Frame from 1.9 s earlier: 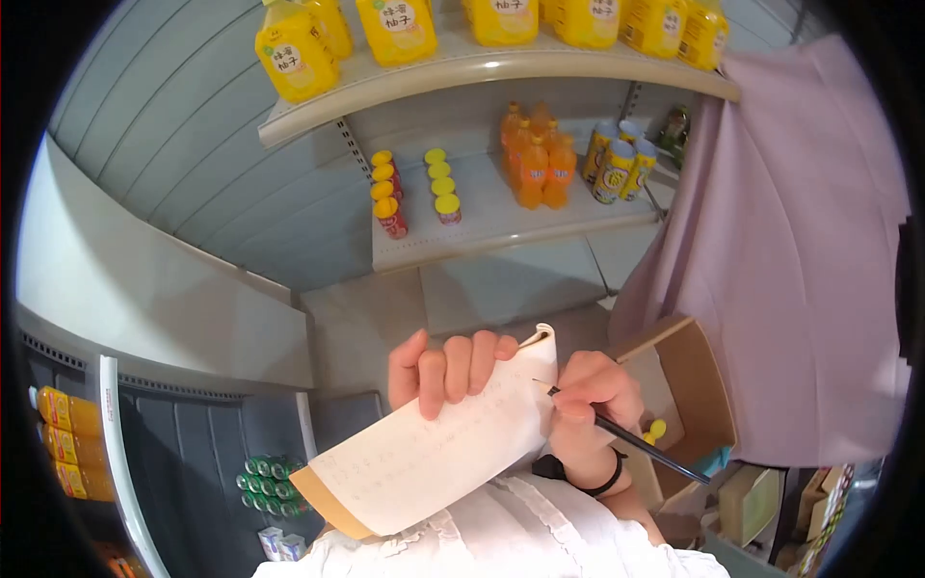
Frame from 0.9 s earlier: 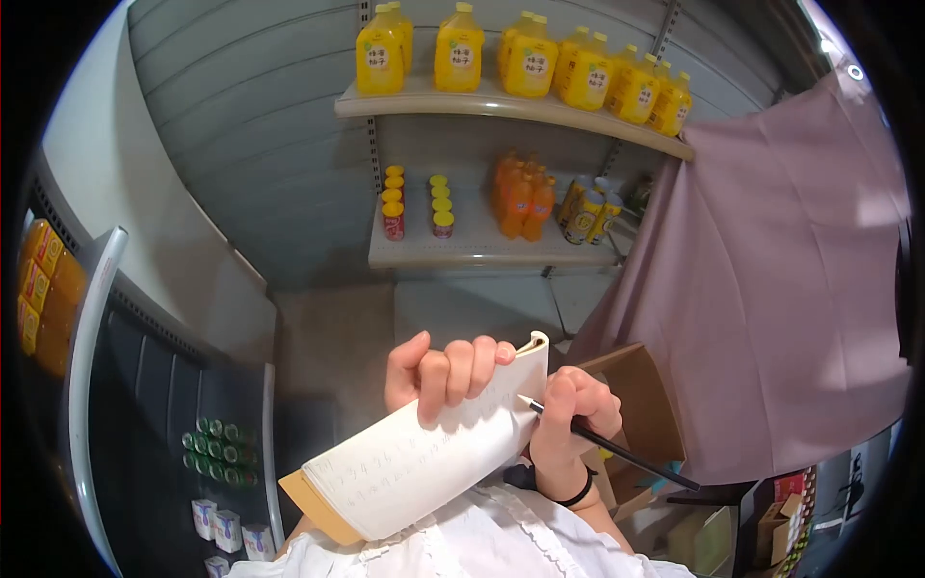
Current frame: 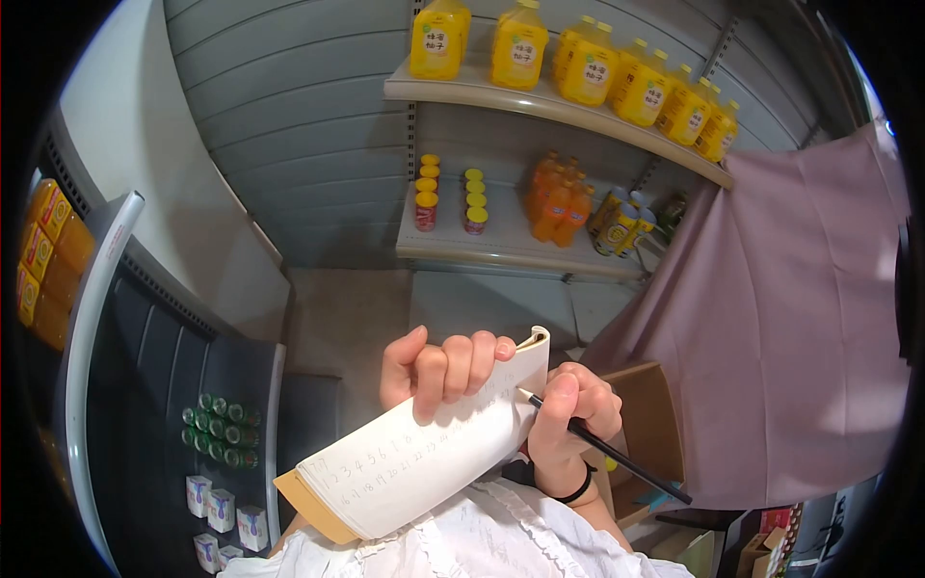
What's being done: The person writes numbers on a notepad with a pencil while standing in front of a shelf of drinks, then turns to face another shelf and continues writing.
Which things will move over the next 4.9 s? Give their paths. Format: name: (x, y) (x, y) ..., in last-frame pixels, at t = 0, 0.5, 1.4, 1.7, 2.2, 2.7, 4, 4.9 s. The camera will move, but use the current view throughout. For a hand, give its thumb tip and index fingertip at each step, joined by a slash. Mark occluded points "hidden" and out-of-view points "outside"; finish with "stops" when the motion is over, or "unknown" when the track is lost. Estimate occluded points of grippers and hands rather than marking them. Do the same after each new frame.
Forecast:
white notepad with yellow binding: (419, 448) (399, 448) (276, 550) (265, 519) (367, 403) (411, 425) outside outside
black pencil: (606, 448) (585, 440) (328, 434) (316, 420) (550, 430) (571, 450) outside outside
left hand: (420, 329)/(424, 411) (394, 335)/(402, 411) (199, 487)/(252, 528) (198, 446)/(244, 495) (383, 291)/(357, 363) (318, 305)/(320, 382) outside outside
right hand: (551, 375)/(569, 402) (534, 373)/(550, 397) (266, 431)/(302, 425) (301, 447)/(324, 398) (552, 342)/(525, 320) (515, 397)/(510, 375) outside outside

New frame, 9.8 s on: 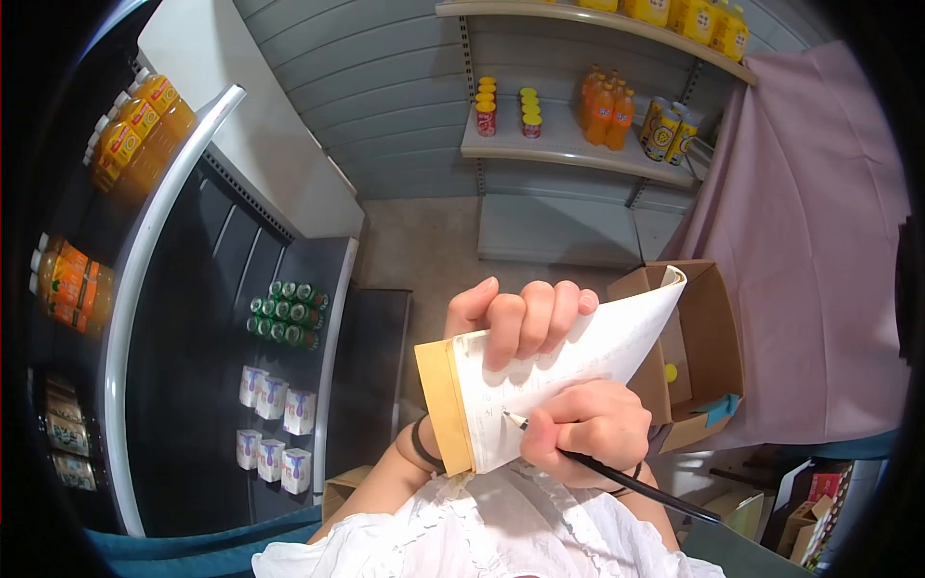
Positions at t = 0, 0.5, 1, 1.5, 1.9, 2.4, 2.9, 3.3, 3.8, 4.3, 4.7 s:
white notepad with yellow binding: hidden hidden (545, 363) (564, 363) (553, 378) (553, 367) (548, 367) (542, 378) (539, 385) (556, 372) (566, 372)
black pencil: (611, 474) (612, 479) (626, 460) (646, 459) (632, 471) (629, 463) (626, 463) (621, 474) (623, 480) (642, 464) (654, 467)
right hand: (523, 414)/(563, 439) (531, 415)/(567, 444) (523, 399)/(569, 428) (556, 393)/(592, 423) (550, 408)/(590, 438) (552, 398)/(587, 426) (550, 404)/(583, 430) (549, 408)/(582, 436) (547, 417)/(583, 445) (556, 395)/(593, 424) (573, 398)/(608, 426)

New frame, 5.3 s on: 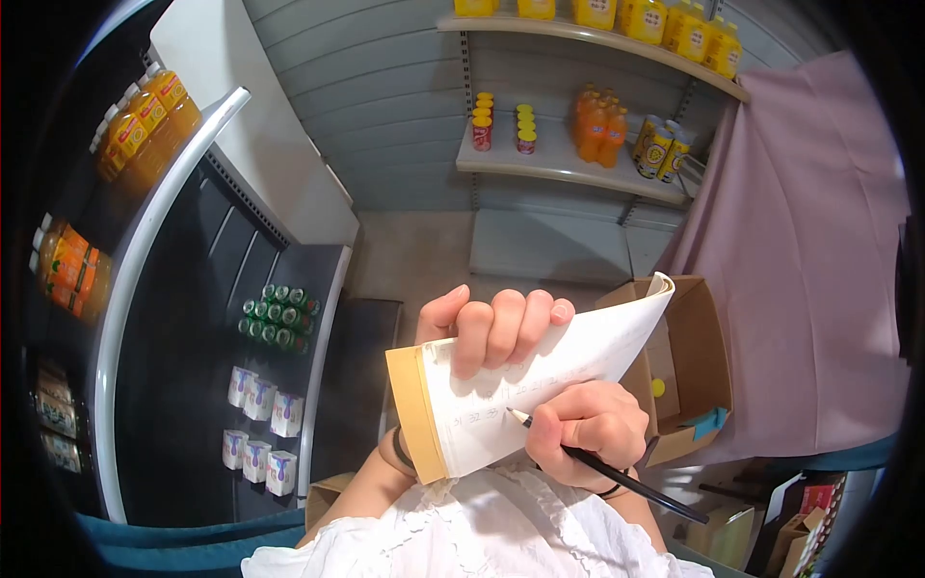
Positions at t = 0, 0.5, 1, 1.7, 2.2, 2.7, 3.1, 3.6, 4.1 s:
black pencil: (607, 471) (605, 469) (602, 470) (606, 475) (633, 461) (630, 473) (623, 468) (620, 463) (619, 460)
left hand: (475, 293)/(471, 346) (470, 287)/(464, 363) (468, 287)/(461, 355) (467, 291)/(459, 357) (472, 282)/(461, 360) (474, 297)/(462, 372) unknown
right hand: (530, 408)/(566, 437) (531, 405)/(564, 433) (531, 405)/(560, 433) (531, 409)/(562, 437) (539, 409)/(578, 421) (540, 418)/(577, 439) (538, 412)/(574, 434) (540, 397)/(570, 425) (551, 395)/(578, 422)

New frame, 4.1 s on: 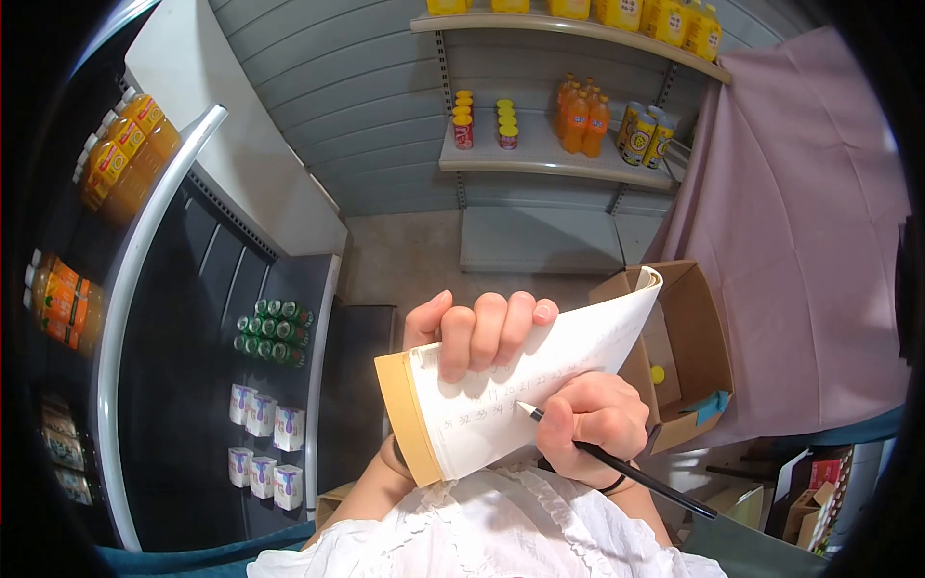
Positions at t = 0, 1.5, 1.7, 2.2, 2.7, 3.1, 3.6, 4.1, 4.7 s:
white notepad with yellow binding: (509, 381) (501, 370) (483, 385) (479, 379) (471, 385) (470, 397) (472, 395) (475, 394) (478, 389)
black pencil: (616, 464) (644, 399) (635, 397) (615, 483) (576, 451) (584, 461) (582, 459) (588, 457) (593, 450)
left hand: (454, 295)/(447, 375) (445, 256)/(422, 320) (439, 255)/(448, 349) (464, 256)/(462, 339) (465, 267)/(463, 347) (474, 279)/(470, 341) unknown
right hand: (542, 402)/(571, 427) (603, 327)/(608, 288) (578, 332)/(582, 295) (576, 415)/(604, 389) (499, 388)/(537, 398) (502, 386)/(536, 412) (501, 384)/(534, 411) (505, 384)/(537, 409) (515, 375)/(544, 403)

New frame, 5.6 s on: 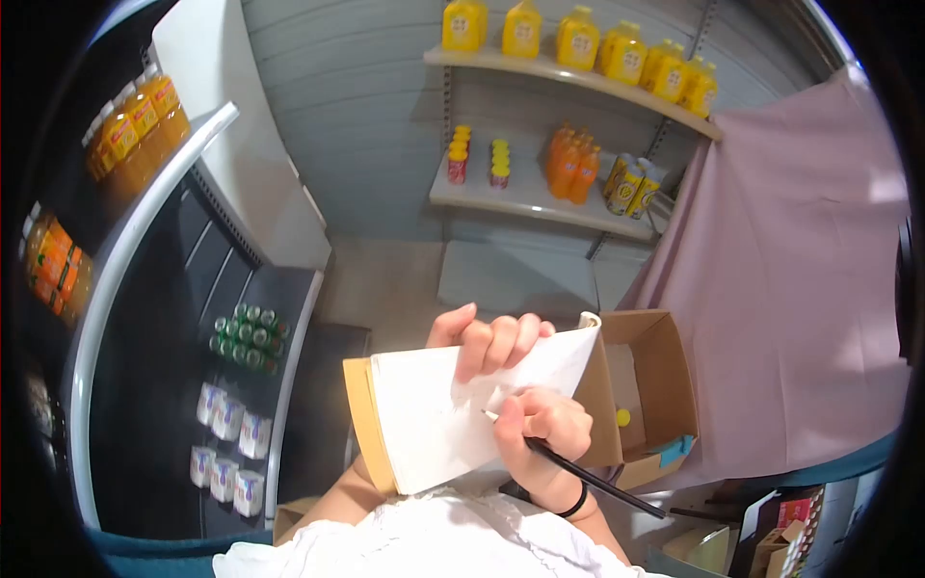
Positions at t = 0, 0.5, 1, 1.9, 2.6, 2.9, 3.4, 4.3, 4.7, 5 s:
white notepad with yellow binding: (465, 406) (455, 413) (454, 415) (451, 419) (467, 407) (474, 405) (468, 408) (463, 415) (469, 411) (469, 406)
black pencil: (574, 470) (561, 474) (550, 480) (578, 466) hidden hidden hidden (582, 479) (576, 473) (574, 469)
right hand: (504, 400)/(529, 425) (491, 406)/(519, 432) (487, 411)/(511, 435) (498, 422)/(532, 448) unknown

